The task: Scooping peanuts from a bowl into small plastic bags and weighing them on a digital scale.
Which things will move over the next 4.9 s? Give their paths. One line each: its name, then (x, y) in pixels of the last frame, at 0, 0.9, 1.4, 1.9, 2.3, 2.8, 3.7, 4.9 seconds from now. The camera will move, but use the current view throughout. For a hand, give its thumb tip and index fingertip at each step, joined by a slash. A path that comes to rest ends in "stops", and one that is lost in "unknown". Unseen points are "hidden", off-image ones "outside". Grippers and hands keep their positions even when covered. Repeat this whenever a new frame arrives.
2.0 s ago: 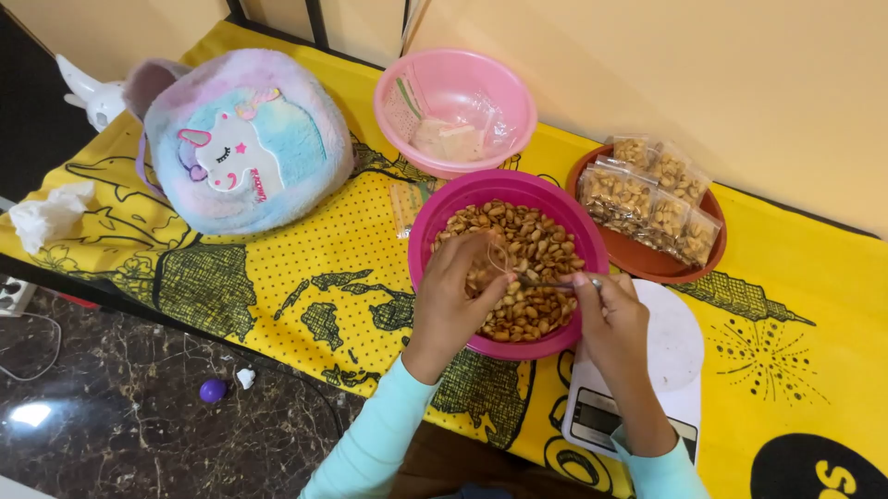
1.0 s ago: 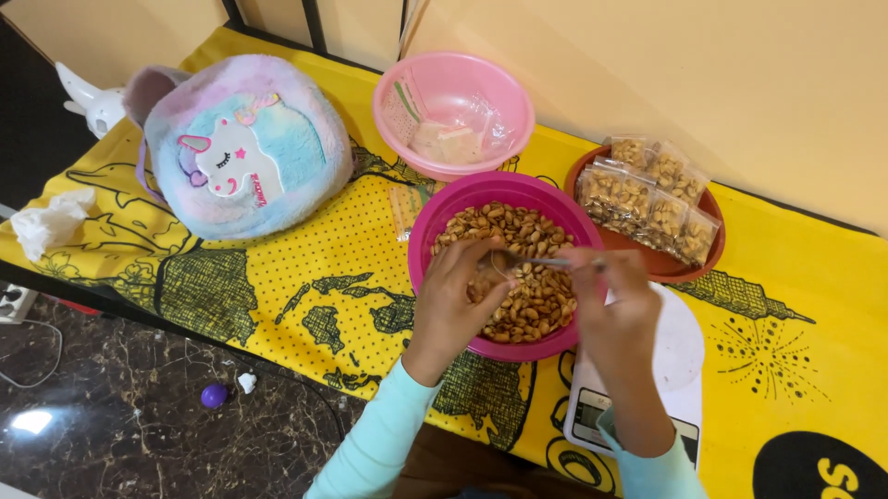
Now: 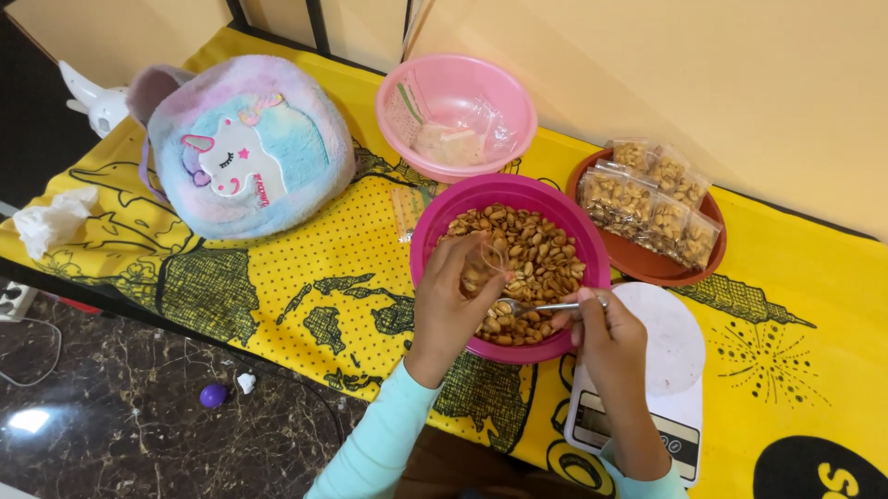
metal spoon: (547, 306) (525, 277) (542, 288) (591, 291) (600, 297) (604, 298) (586, 314) (585, 305)
small clear plastic bag of peanuts: (480, 272) (485, 276) (496, 284) (530, 296) (532, 296) (528, 289) (516, 344) (479, 275)
left hand: (510, 275)/(485, 235) (504, 282)/(493, 242) (519, 288)/(506, 253) (552, 318)/(504, 236) (525, 299)/(497, 250) (519, 295)/(501, 250) (520, 308)/(554, 316) (469, 248)/(482, 231)
right hand: (587, 292)/(562, 304) (529, 270)/(516, 273) (551, 297)/(532, 286) (599, 293)/(575, 290) (623, 309)/(609, 298) (621, 308)/(614, 293) (612, 314)/(618, 302) (621, 296)/(619, 277)

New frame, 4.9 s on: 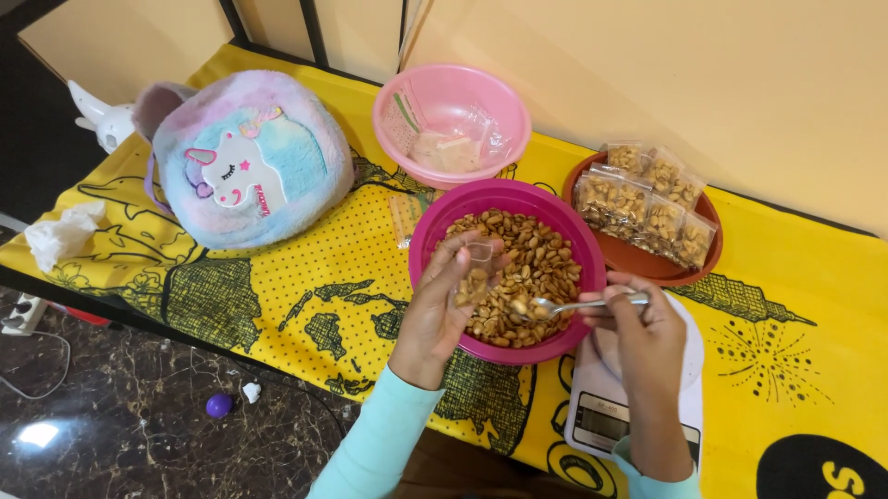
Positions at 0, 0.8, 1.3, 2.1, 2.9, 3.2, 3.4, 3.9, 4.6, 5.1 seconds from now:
metal spoon: (580, 305) (587, 259) (582, 276) (536, 280) (594, 252) (592, 238) (583, 254) (593, 255) (614, 245) (545, 299)
small clear plastic bag of peanuts: (475, 277) (517, 313) (515, 315) (463, 272) (478, 286) (513, 305) (515, 304) (514, 305) (483, 287) (472, 280)
left hand: (464, 251)/(477, 235) (518, 272)/(535, 282) (509, 266)/(547, 277) (436, 239)/(473, 227) (467, 246)/(498, 239) (503, 258)/(539, 269) (505, 257)/(543, 268) (504, 262)/(547, 266) (467, 248)/(506, 250) (450, 246)/(484, 233)
right hand: (616, 295)/(613, 276) (617, 236)/(609, 212) (603, 260)/(595, 232) (547, 274)/(543, 260) (631, 236)/(627, 217) (625, 217)/(619, 199) (604, 238)/(596, 217) (637, 255)/(629, 230) (647, 237)/(648, 220) (563, 284)/(556, 270)

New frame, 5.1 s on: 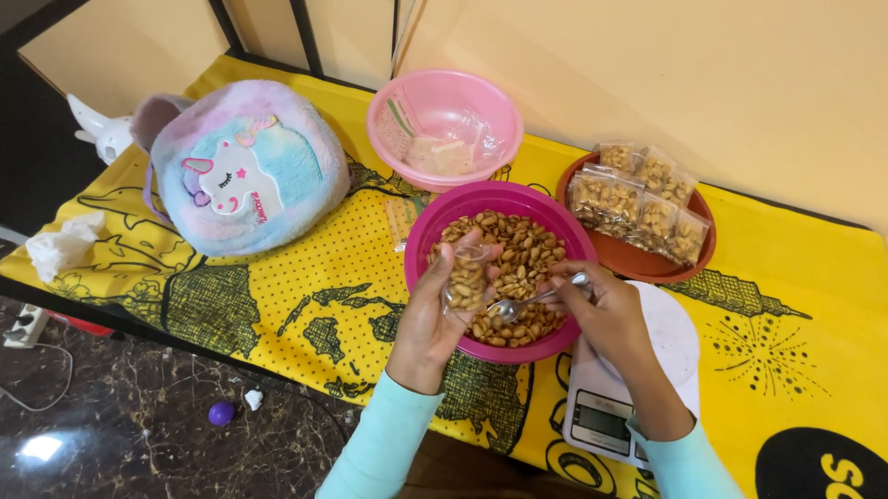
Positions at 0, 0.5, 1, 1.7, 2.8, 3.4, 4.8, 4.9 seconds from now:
metal spoon: (538, 297) (572, 279) (584, 258) (636, 268) (555, 288) (555, 283) (561, 291) (567, 296)
small clear plastic bag of peanuts: (465, 280) (453, 274) (503, 306) (511, 311) (507, 305) (508, 304) (525, 315) (529, 316)
left hand: (443, 247)/(476, 233) (431, 242)/(463, 230) (497, 268)/(529, 270) (521, 287)/(533, 285) (535, 302)/(536, 286) (525, 298)/(529, 290) (538, 304)/(549, 301) (540, 304)/(551, 302)
right hand: (556, 281)/(548, 269) (602, 266)/(597, 249) (618, 256)/(614, 234) (680, 279)/(674, 270) (550, 298)/(551, 301) (542, 301)/(541, 296) (550, 301)/(556, 308) (555, 306)/(566, 316)

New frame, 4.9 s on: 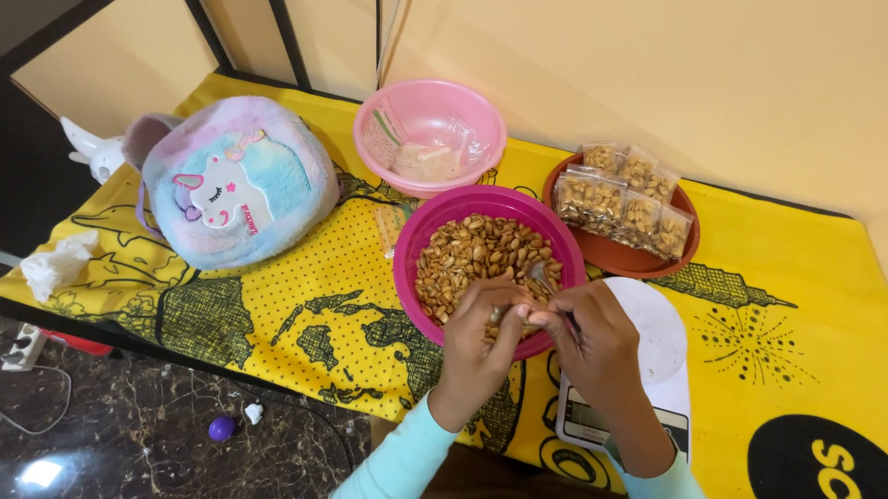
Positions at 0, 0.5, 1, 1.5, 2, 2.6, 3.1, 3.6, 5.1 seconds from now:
metal spoon: (552, 294) (700, 327) (779, 420) (710, 396) (704, 344) (526, 346) stops
small clear plastic bag of peanuts: (511, 313) (593, 319) (663, 332) (648, 335) (644, 333) (643, 338) (653, 332) stops
left hand: (520, 301)/(530, 299) (588, 304)/(581, 303) (672, 318)/(662, 323) (651, 313)/(648, 306) (642, 306)/(644, 302) (651, 370)/(667, 320) (652, 355)/(661, 310) (666, 353)/(671, 321) (653, 353)/(672, 300)
right hand: (535, 302)/(547, 312) (712, 352)/(734, 354) (833, 378)/(827, 358) (728, 344)/(711, 341) (794, 348)/(768, 335) (571, 374)/(559, 339) (676, 344)/(690, 324) (675, 335)/(705, 317) (688, 347)/(712, 343)

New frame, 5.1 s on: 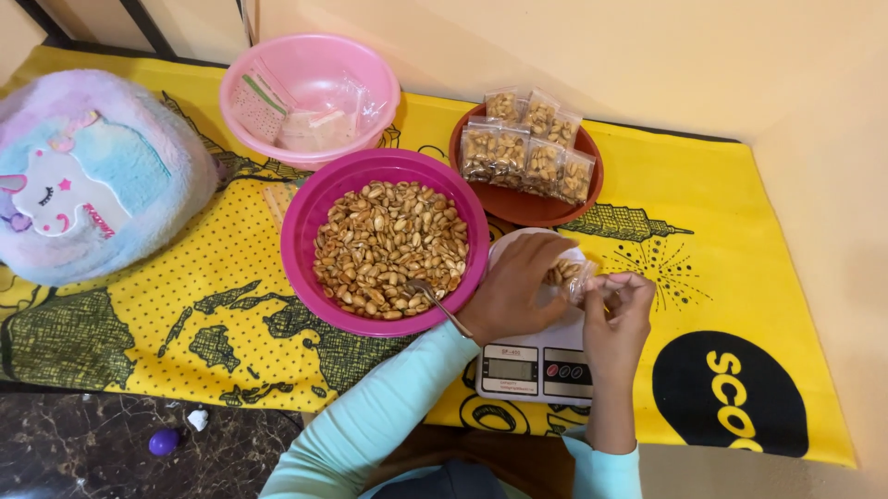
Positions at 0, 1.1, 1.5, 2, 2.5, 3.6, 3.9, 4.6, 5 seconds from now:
metal spoon: (441, 306) (431, 305) (633, 291) (600, 300) (613, 302) (633, 289) (491, 274) (613, 300) (611, 300)
small clear plastic bag of peanuts: (569, 276) (560, 281) (556, 281) (558, 283) (559, 283) (558, 280) (563, 284) (554, 285) (553, 285)
left hand: (565, 299)/(577, 244) (566, 304)/(572, 260) (565, 297)/(570, 265) (568, 301)/(573, 266) (567, 301)/(572, 265) (565, 300)/(576, 261) (570, 305)/(577, 270) (561, 300)/(572, 260) (562, 301)/(573, 259)
right hand: (600, 287)/(621, 280) (449, 334)/(427, 313) (670, 311)/(674, 307) (630, 309)/(634, 301) (648, 307)/(648, 302) (674, 296)/(675, 292) (512, 291)/(506, 280) (647, 312)/(647, 302) (641, 312)/(641, 301)

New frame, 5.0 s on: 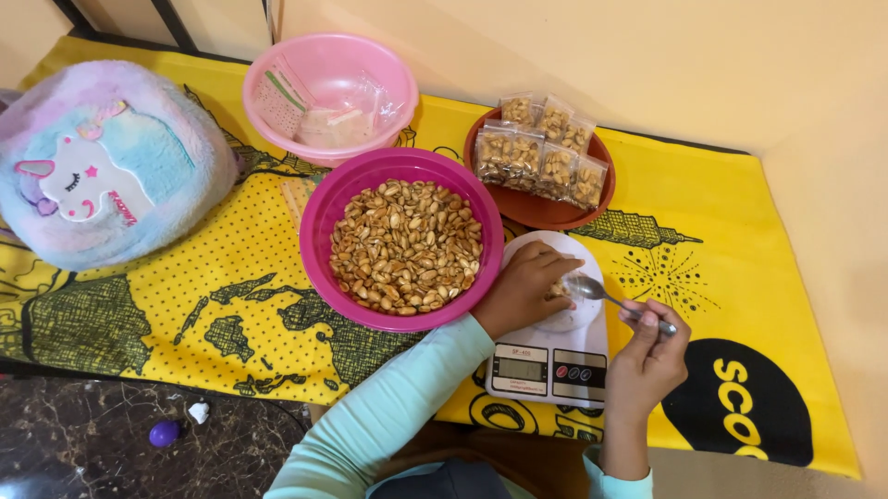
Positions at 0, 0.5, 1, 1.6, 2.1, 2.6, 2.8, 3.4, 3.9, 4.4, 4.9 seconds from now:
metal spoon: (620, 305) (618, 306) (617, 304) (627, 306) (663, 309) (469, 286) (500, 270) (631, 306) (616, 303) (631, 305) (674, 317)
right hand: (653, 316)/(652, 306) (655, 312)/(653, 306) (652, 311)/(651, 307) (660, 312)/(658, 310) (705, 320)/(702, 320) (489, 311)/(482, 290) (542, 316)/(538, 295) (670, 313)/(668, 303) (655, 309)/(649, 295) (673, 314)/(669, 302) (723, 326)/(718, 319)

